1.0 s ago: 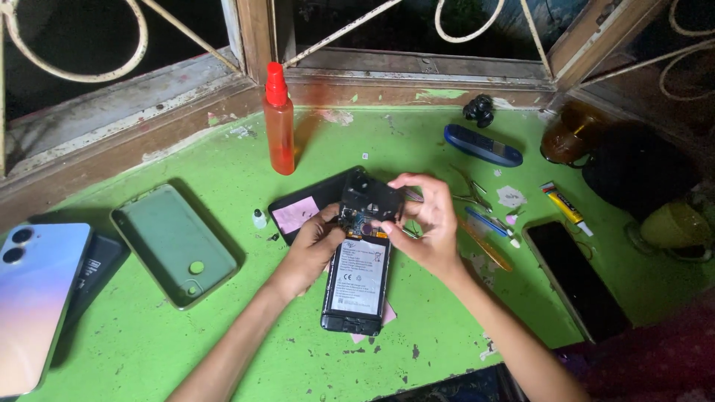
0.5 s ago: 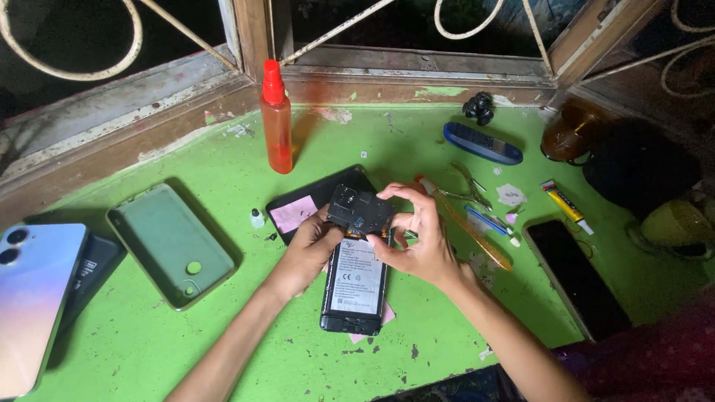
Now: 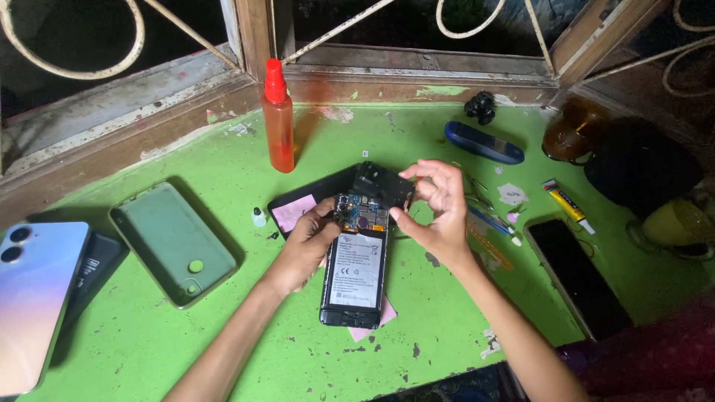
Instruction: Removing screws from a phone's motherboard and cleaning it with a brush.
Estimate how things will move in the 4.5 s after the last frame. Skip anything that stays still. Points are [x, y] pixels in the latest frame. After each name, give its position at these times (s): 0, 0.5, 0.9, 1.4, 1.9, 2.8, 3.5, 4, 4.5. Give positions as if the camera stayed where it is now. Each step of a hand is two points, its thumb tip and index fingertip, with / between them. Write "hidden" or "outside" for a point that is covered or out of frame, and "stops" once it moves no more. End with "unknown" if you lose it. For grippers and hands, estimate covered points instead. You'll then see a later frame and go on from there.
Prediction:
orange toothbrush: [478, 237] [478, 237] [460, 221] [453, 243] [410, 240] [428, 236] [430, 208] [386, 201] [396, 196]
right hand: [394, 208]/[421, 161] [387, 215]/[397, 170] [473, 243]/[466, 237] [470, 265]/[465, 240] [446, 253]/[440, 232] [452, 252]/[443, 235] [470, 226]/[457, 210] [448, 211]/[432, 201] [450, 208]/[438, 194]

